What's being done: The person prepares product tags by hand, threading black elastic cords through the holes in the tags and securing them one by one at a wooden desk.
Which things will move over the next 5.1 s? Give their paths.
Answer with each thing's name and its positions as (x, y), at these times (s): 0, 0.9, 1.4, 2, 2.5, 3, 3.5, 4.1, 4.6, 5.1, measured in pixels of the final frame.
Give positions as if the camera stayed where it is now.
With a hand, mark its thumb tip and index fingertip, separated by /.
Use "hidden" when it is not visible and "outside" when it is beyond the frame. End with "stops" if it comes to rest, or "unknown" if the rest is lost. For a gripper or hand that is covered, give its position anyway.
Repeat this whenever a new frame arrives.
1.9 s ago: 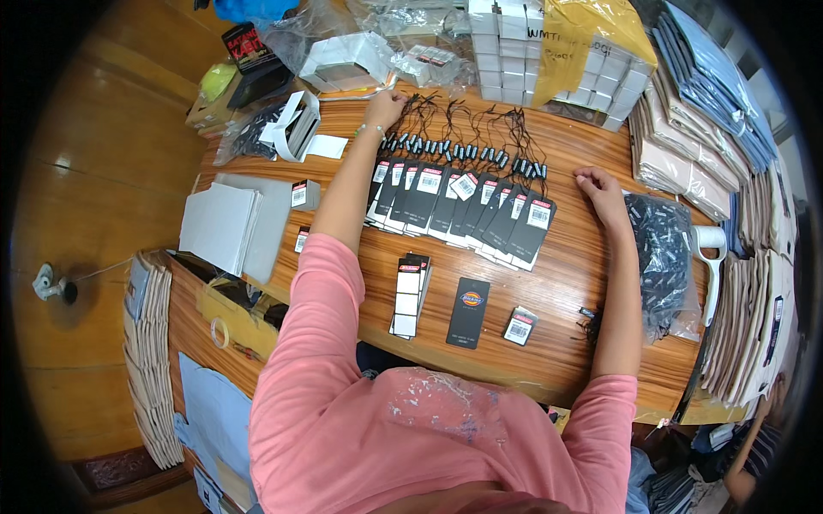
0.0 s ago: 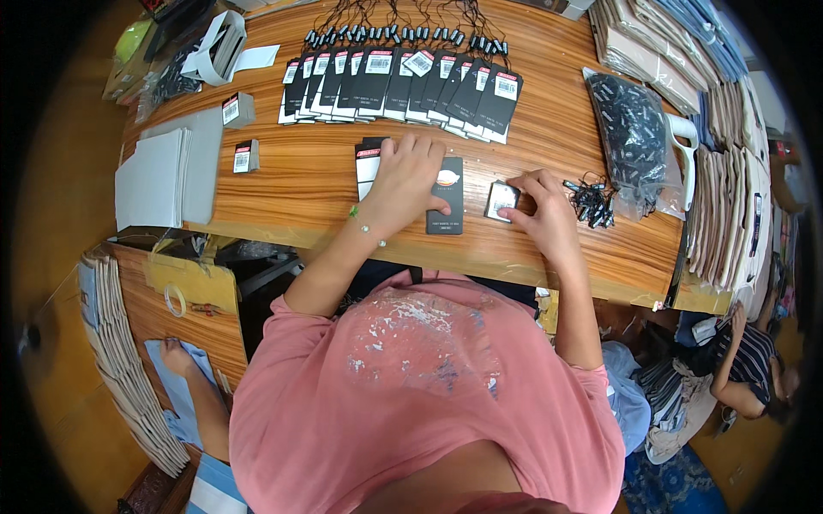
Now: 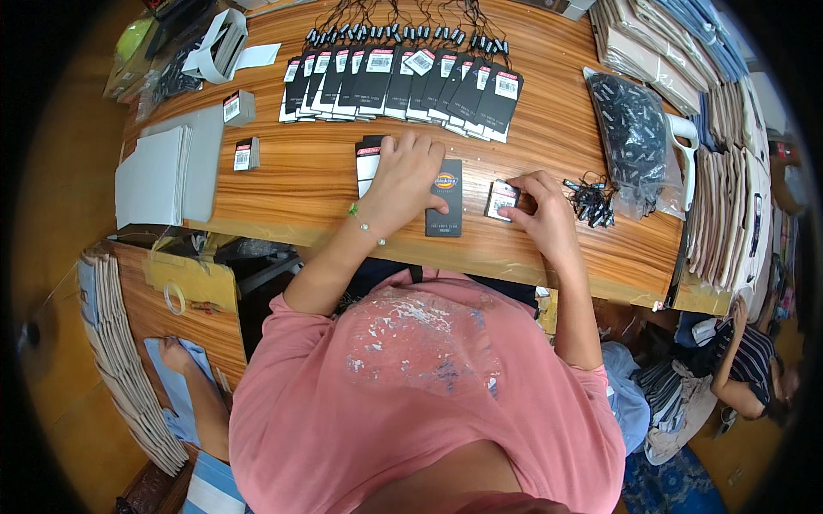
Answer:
black logo hang tag: (445, 198) (463, 225) (466, 222) (469, 233) (489, 235) (551, 234) (515, 164) (405, 163) (426, 163) (432, 151)
small barcode tag: (502, 200) (477, 216) (471, 209) (475, 220) (497, 226) (555, 229) (514, 147) (382, 139) (409, 137) (421, 132)
black cord with plastic seal: hidden hidden (579, 197) (654, 196) (656, 198) (648, 192) hidden hidden (539, 129) (537, 144)
left hand: (442, 206)/(444, 155) (471, 213)/(479, 184) (476, 203)/(487, 178) (476, 211)/(488, 191) (496, 217)/(504, 207) (556, 217)/(567, 219) (480, 136)/(497, 117) (348, 136)/(354, 115) (376, 136)/(385, 123) (388, 134)/(394, 118)
right hand: (509, 207)/(519, 184) (492, 213)/(503, 194) (567, 215)/(569, 214) (709, 203)/(705, 195) (722, 201)/(716, 193) (723, 190)/(714, 179) (549, 144)/(493, 125) (591, 173)/(580, 152) (626, 179)/(631, 135) (644, 183)/(640, 159)

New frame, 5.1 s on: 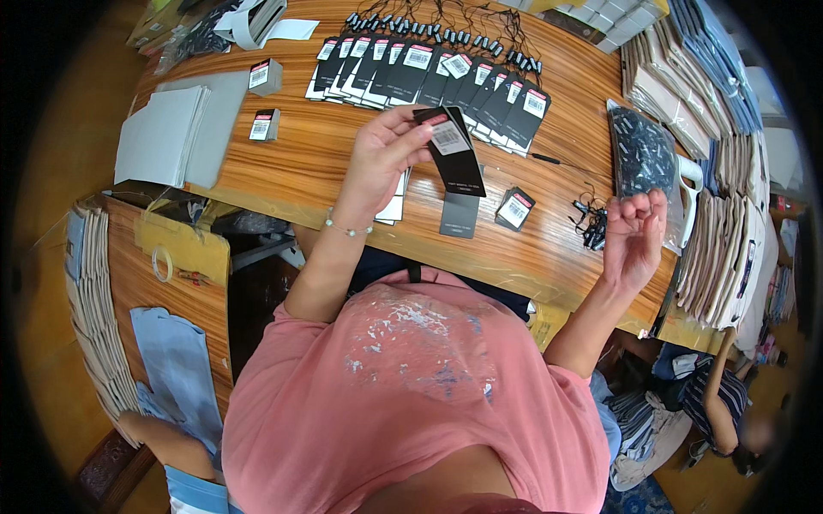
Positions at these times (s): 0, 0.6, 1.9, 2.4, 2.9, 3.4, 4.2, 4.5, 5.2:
black logo hang tag: (454, 154) (476, 156) (501, 151) (484, 161) (490, 166) (494, 171) (500, 183) (510, 185) (511, 196)
small barcode tag: (446, 134) (479, 145) (498, 152) (491, 161) (497, 165) (502, 170) (504, 184) (510, 187) (510, 198)
black cord with plastic seal: (562, 163) (547, 196) hidden (490, 178) hidden hidden (508, 184) (514, 190) (517, 189)
left hand: (422, 128)/(429, 114) (468, 144)/(471, 119) (484, 159)/(488, 142) (480, 163)/(489, 148) (483, 170)/(493, 154) (487, 176)/(496, 156) (491, 193)/(499, 173) (491, 193)/(499, 173) (496, 205)/(505, 188)
right hand: (655, 215)/(655, 192) (640, 209)/(634, 189) (506, 165)/(513, 171) (510, 161)/(499, 176) (509, 170)/(502, 178) (510, 171)/(503, 185) (505, 191)/(508, 195) (514, 193)/(533, 183) (512, 202)/(520, 180)

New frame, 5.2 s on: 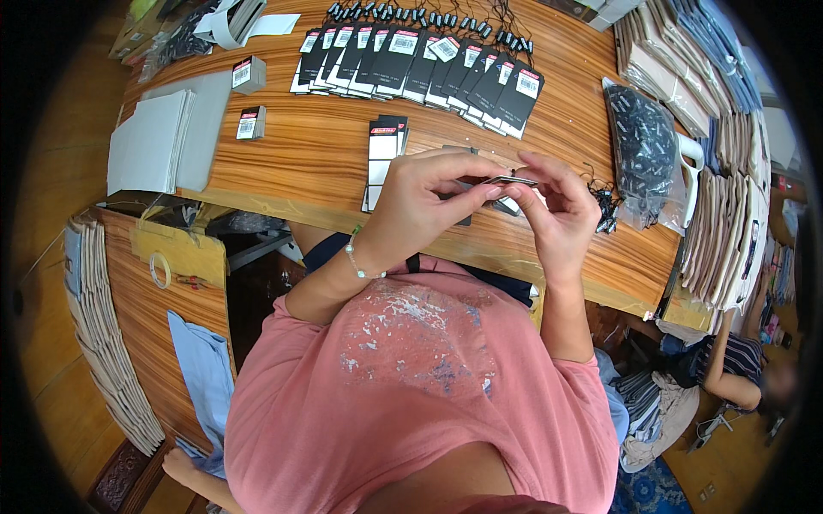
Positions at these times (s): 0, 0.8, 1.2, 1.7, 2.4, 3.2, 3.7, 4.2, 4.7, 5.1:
black logo hang tag: (507, 181) (521, 226) (499, 230) (526, 220) (492, 196) (495, 203) (492, 205) (490, 185) (482, 186) (502, 146)
small barcode tag: (507, 182) (504, 219) (502, 236) (525, 244) (495, 210) hidden hidden (496, 186) (489, 189) (502, 168)
black cord with plastic seal: (513, 173) (536, 191) (542, 204) (584, 225) (497, 163) (507, 151) (509, 151) (514, 143) (521, 154) (551, 146)
long black-and-white tag: (381, 157) (381, 157) (381, 157) (378, 171) (428, 176) (479, 175) (501, 176) (518, 167) (448, 97) (496, 144)
left hand: (491, 191)/(501, 173) (489, 229)/(506, 221) (478, 227)/(492, 221) (418, 147)/(411, 112) (439, 156)/(433, 139) (484, 171)/(489, 149) (491, 175)/(496, 156) (492, 162)/(500, 148) (482, 157)/(496, 148) (479, 144)/(478, 136)
right hand: (508, 187)/(516, 163) (560, 166)/(539, 171) (600, 166)/(579, 162) (619, 245)/(618, 204) (505, 172)/(509, 176) (510, 163)/(517, 169) (509, 160)/(513, 169) (521, 156)/(517, 128) (540, 142)/(535, 141) (610, 144)/(597, 129)

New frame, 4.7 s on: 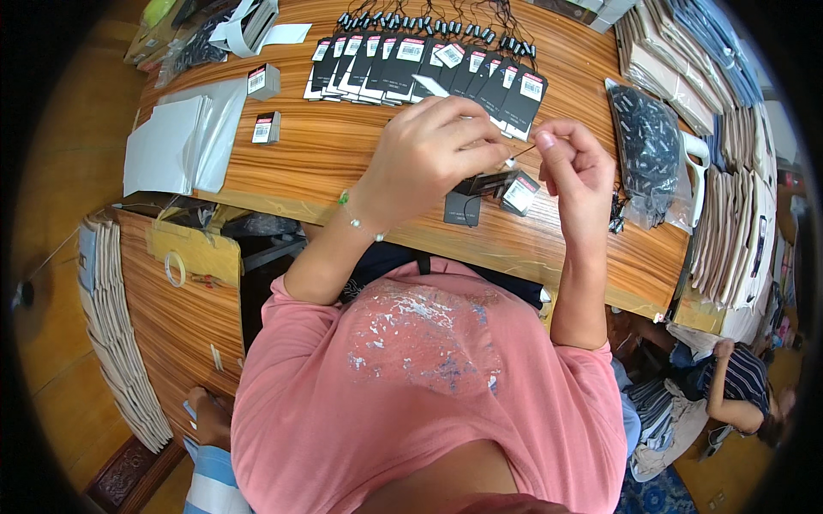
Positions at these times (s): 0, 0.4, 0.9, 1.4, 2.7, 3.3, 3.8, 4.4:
black logo hang tag: (486, 184) (502, 144) (532, 171) (525, 158) (480, 123) (467, 142) (482, 157) (467, 186)
small barcode tag: (492, 186) (503, 164) (546, 181) (527, 153) (486, 113) (474, 139) (479, 158) (463, 182)
black cord with plastic seal: (522, 152) (547, 140) (569, 155) (536, 147) (450, 102) (463, 99) (484, 115) (487, 149)
long black-and-white tag: (444, 95) (492, 138) (518, 178) (512, 169) (472, 134) (463, 149) (474, 168) (477, 193)
left hand: (484, 156)/(498, 147) (482, 144)/(481, 136) (529, 203)/(485, 161) (529, 181)/(509, 139) (442, 111)/(446, 90) (462, 106)/(462, 71) (482, 128)/(471, 83) (477, 160)/(481, 128)
right hand: (540, 140)/(535, 139) (603, 135)/(590, 122) (655, 141)/(637, 119) (630, 143)/(617, 119) (594, 140)/(595, 110) (530, 126)/(533, 102) (503, 145)/(522, 122) (502, 169)/(525, 153)

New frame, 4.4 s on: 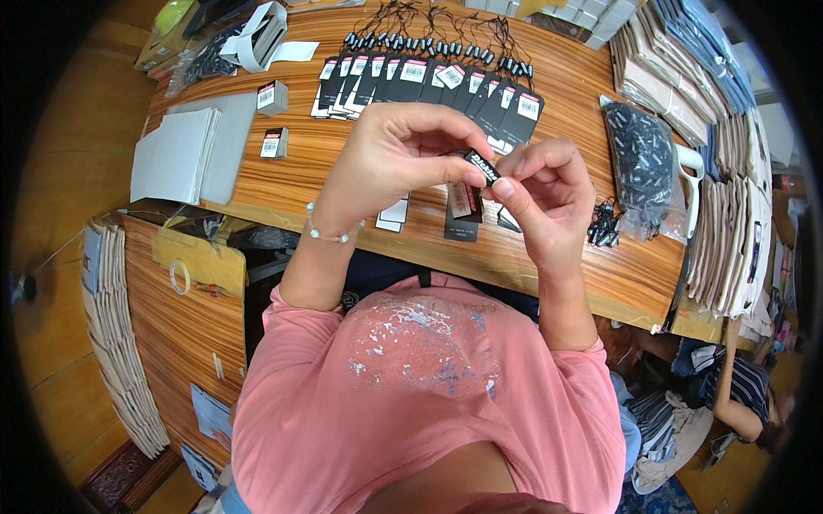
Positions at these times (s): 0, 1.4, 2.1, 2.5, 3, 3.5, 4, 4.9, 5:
black logo hang tag: (464, 202) (476, 200) (491, 210) (477, 203) (436, 218) (464, 199) (436, 162) (327, 92) (321, 80)
small barcode tag: (460, 198) hidden hidden (475, 201) (433, 215) (477, 174) (448, 145) (330, 75) (323, 63)
black cord with plastic seal: (482, 167) (488, 176) (498, 181) (475, 170) (439, 159) (478, 142) (502, 101) (349, 29) (353, 10)
long black-and-white tag: (472, 208) (476, 199) (491, 208) (478, 199) (428, 222) (441, 248) (410, 203) (322, 128) (316, 113)
left hand: (474, 178)/(477, 148) (480, 181)/(489, 154) (499, 188)/(499, 161) (473, 179)/(475, 146) (427, 168)/(439, 136) (469, 181)/(459, 137) (443, 145)/(461, 114) (326, 76)/(333, 50) (323, 61)/(328, 43)
right hand: (496, 186)/(518, 170) (500, 190)/(502, 174) (516, 189)/(518, 178) (526, 175)/(525, 144) (430, 202)/(423, 189) (492, 132)/(479, 130) (556, 56)/(538, 64) outside outside

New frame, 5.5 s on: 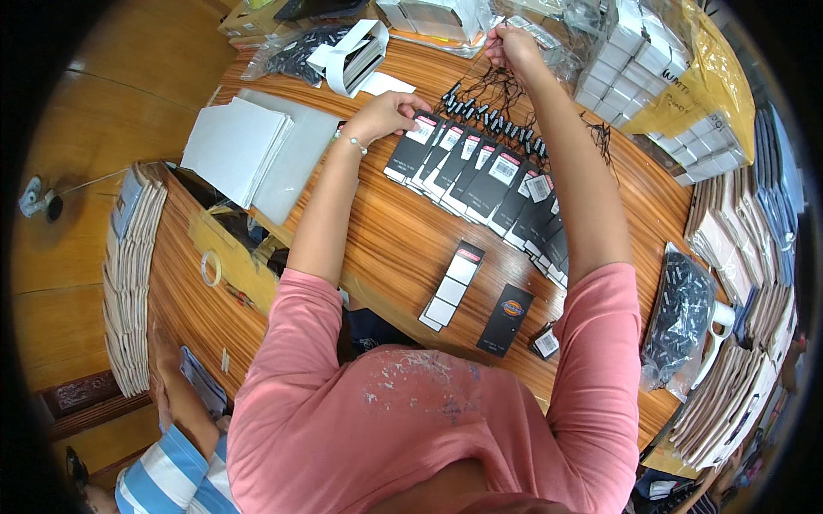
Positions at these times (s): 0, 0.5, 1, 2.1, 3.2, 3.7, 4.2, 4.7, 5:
black logo hang tag: (505, 320) (505, 320) (505, 320) (511, 334) (531, 350) (538, 384) (544, 387) (528, 381) (527, 386)
small barcode tag: (547, 342) (547, 342) (547, 342) (544, 355) (531, 342) (540, 376) (549, 382) (530, 375) (527, 383)
black cord with plastic seal: hidden hidden hidden hidden (611, 348) (636, 360) (586, 359) (564, 347) (561, 357)
left hand: (418, 129)/(429, 112) (413, 132)/(417, 114) (500, 300)/(510, 272) (509, 320)/(517, 306) (527, 333)/(541, 320) (542, 357)/(556, 347) (557, 368)/(569, 361) (537, 359)/(553, 351) (532, 370)/(551, 359)
right hand: (497, 27)/(488, 35) (478, 41)/(481, 42) (584, 262)/(589, 251) (550, 353)/(561, 339) (613, 354)/(619, 348) (634, 362)/(640, 357) (580, 376)/(583, 369) (595, 350)/(610, 328) (575, 364)/(565, 352)

